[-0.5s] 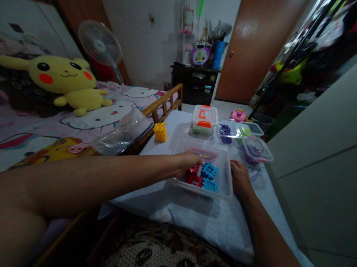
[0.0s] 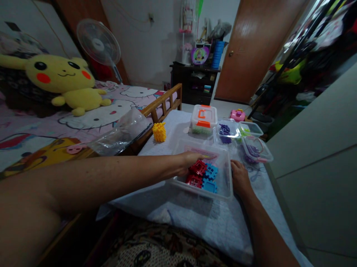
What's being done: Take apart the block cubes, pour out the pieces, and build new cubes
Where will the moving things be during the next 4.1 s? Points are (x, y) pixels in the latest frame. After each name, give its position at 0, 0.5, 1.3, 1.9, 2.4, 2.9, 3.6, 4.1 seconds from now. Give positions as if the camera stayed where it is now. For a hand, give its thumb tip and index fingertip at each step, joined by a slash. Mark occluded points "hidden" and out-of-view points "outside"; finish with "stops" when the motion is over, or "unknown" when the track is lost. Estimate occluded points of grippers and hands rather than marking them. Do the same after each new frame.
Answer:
stack of yellow block pieces: (159, 129) (159, 129) (159, 129) (160, 129) (160, 128) (168, 122) (187, 173) (185, 179)
left hand: (217, 158)/(215, 164) (211, 156)/(213, 163) (158, 135)/(163, 122) (159, 136)/(166, 122) (158, 135)/(165, 123) (166, 132)/(178, 115) (180, 178)/(193, 168) (178, 183)/(198, 166)

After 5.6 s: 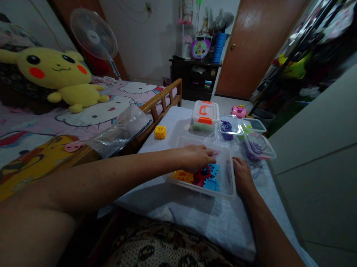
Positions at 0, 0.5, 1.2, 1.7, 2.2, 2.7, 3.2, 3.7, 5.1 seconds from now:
left hand: (198, 168)/(216, 166) (194, 168)/(212, 161) (211, 169)/(214, 168) (210, 170)/(212, 168) unknown

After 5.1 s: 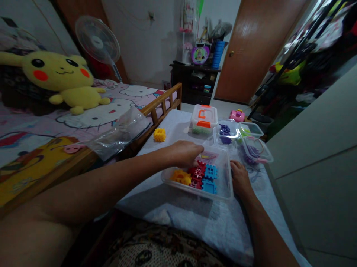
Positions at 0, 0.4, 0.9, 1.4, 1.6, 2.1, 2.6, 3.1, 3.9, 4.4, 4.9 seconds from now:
small stack of yellow block pieces: (160, 135) (160, 135) (163, 135) (162, 136) (162, 135) (190, 155) (188, 166) stops
left hand: (196, 164)/(201, 155) (160, 133)/(166, 120) (159, 143)/(166, 128) (159, 143)/(167, 130) (160, 141)/(167, 127) (182, 162)/(197, 150) (186, 171)/(193, 160) (183, 167)/(193, 161) (184, 165)/(192, 166) (185, 163)/(193, 168) (182, 166)/(195, 163)

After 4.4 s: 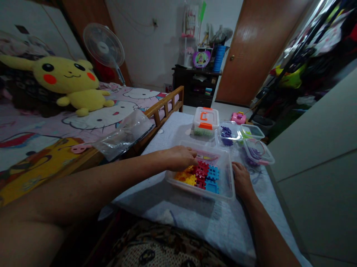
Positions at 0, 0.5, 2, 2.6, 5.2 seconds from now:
clear plastic tub: (202, 172) (202, 172) (200, 170) (201, 170) (175, 148)
small stack of yellow block pieces: (189, 170) (188, 169) (185, 163) stops
left hand: (187, 164)/(196, 170) (185, 167)/(197, 164) (179, 145)/(181, 141) (179, 148)/(184, 146) (169, 133)/(169, 125)
right hand: (230, 172)/(226, 167) (229, 171)/(226, 167) (230, 172)/(225, 167) (229, 172)/(224, 166) (189, 172)/(194, 164)

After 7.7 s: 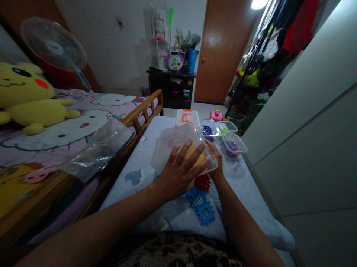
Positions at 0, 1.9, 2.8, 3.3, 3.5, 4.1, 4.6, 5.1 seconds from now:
clear plastic tub: (183, 151) (157, 133) (159, 123) (159, 111) stops
lidded box with orange handle: (187, 119) (187, 119) (187, 119) (187, 119) (187, 119) (187, 119) (187, 120) (185, 126)
left hand: (195, 177)/(209, 159) (150, 116)/(149, 115) (158, 127)/(164, 127) (163, 115)/(166, 117) (164, 114)/(166, 116) (167, 116)/(171, 112) (184, 122)/(180, 124) (174, 126)/(173, 124)
right hand: (203, 150)/(203, 140) (197, 162)/(193, 153) (196, 160)/(194, 152) (196, 161)/(194, 152) (196, 161)/(194, 152) (196, 161)/(194, 152) (195, 160)/(194, 152) (199, 164)/(193, 152)

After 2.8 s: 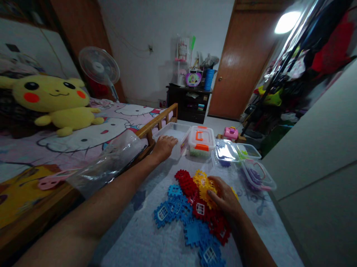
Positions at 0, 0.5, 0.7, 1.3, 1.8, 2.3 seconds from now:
clear plastic tub: (172, 141) (174, 127) stops
left hand: (171, 144)/(177, 144) (177, 131)/(179, 132) (178, 130)/(180, 132) (181, 132)/(185, 129) (198, 140)/(193, 142) (187, 144)/(186, 142)

